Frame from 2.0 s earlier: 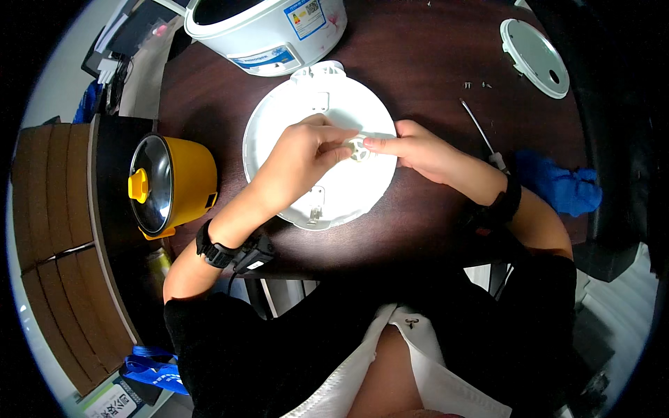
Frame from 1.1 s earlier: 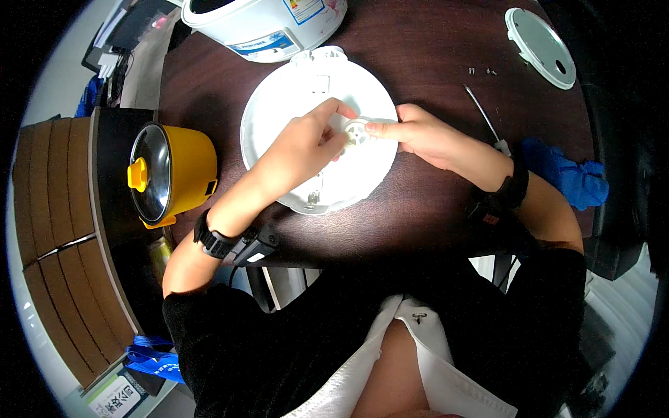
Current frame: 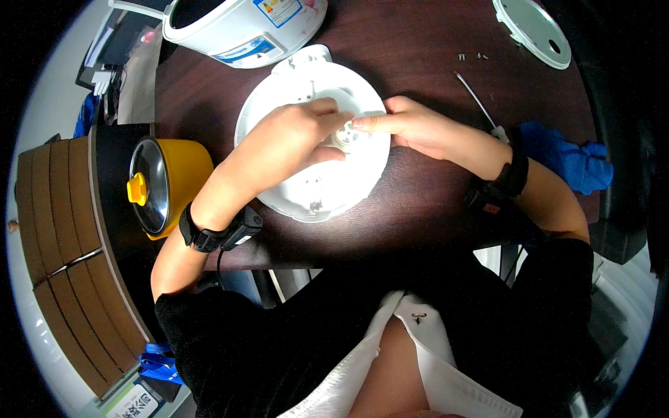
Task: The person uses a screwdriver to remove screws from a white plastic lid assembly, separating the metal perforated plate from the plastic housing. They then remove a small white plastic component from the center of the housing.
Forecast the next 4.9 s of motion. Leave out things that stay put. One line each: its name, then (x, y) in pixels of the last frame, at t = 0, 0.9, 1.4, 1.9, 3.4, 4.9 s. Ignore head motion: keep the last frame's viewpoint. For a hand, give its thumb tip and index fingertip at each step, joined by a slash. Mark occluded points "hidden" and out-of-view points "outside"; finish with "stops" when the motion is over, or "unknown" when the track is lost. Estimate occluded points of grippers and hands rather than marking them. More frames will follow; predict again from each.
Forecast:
white plastic lid housing: (313, 137) (311, 137) (310, 137) (310, 134) (302, 131) (283, 108)
small round white steam valve: (346, 134) (347, 133) (348, 131) (350, 131) (327, 158) (307, 171)
left hand: (339, 153)/(349, 121) (340, 153)/(334, 129) (342, 150)/(333, 135) (353, 149)/(341, 120) (330, 182)/(326, 142) (325, 181)/(295, 156)
right hand: (355, 123)/(347, 125) (356, 128)/(352, 125) (359, 126)/(353, 122) (366, 119)/(354, 121) (340, 127)/(333, 136) (368, 162)/(354, 133)

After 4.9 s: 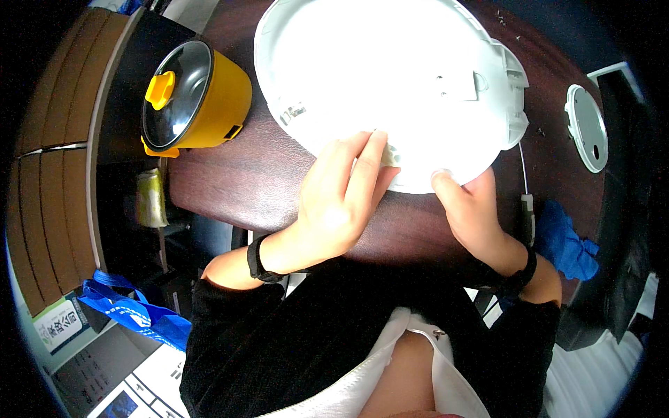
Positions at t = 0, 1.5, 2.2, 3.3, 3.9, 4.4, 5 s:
white plastic lid housing: (385, 84) (425, 70) (423, 74) (406, 73) (387, 137) (381, 124) (384, 124)
small round white steam valve: (388, 156) hidden (404, 125) (431, 134) stops
left hand: (386, 172)/(383, 134) (410, 141)/(404, 94) (413, 141)/(411, 102) (410, 143)/(391, 89) (334, 112)/(373, 106) (356, 114)/(382, 107) (370, 124)/(393, 111)
right hand: (433, 174)/(433, 142) (463, 139)/(454, 105) (449, 150)/(447, 118) (458, 132)/(444, 109) (465, 167)/(443, 148) (533, 131)/(536, 133) (550, 139)/(552, 136)

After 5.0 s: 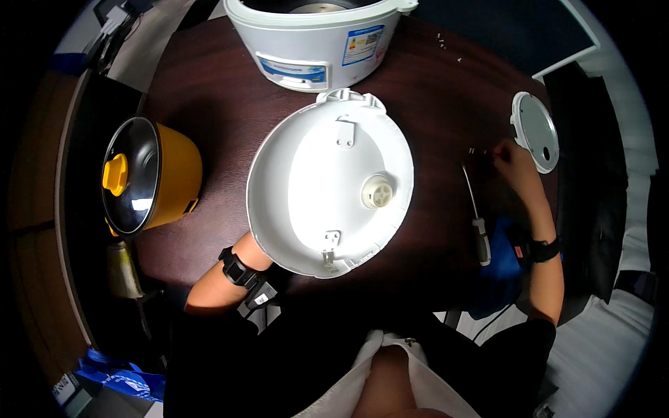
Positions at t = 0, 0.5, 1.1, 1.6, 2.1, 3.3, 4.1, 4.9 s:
small metal screw: hidden (370, 154) (352, 145) (349, 141) (347, 141) (335, 149) hidden hidden
left hand: (317, 190)/(338, 168) (324, 193)/(343, 169) (336, 197)/(351, 168) (343, 198)/(355, 165) (351, 200)/(359, 165) (340, 190)/(346, 161) (339, 190)/(345, 162) (334, 182)/(345, 159)
right hand: (496, 157)/(499, 152) (380, 159)/(376, 155) (358, 150)/(358, 142) (356, 148)/(359, 140) (354, 147)/(357, 139) (342, 155)/(344, 145) (336, 156)/(351, 153) (336, 147)/(352, 148)

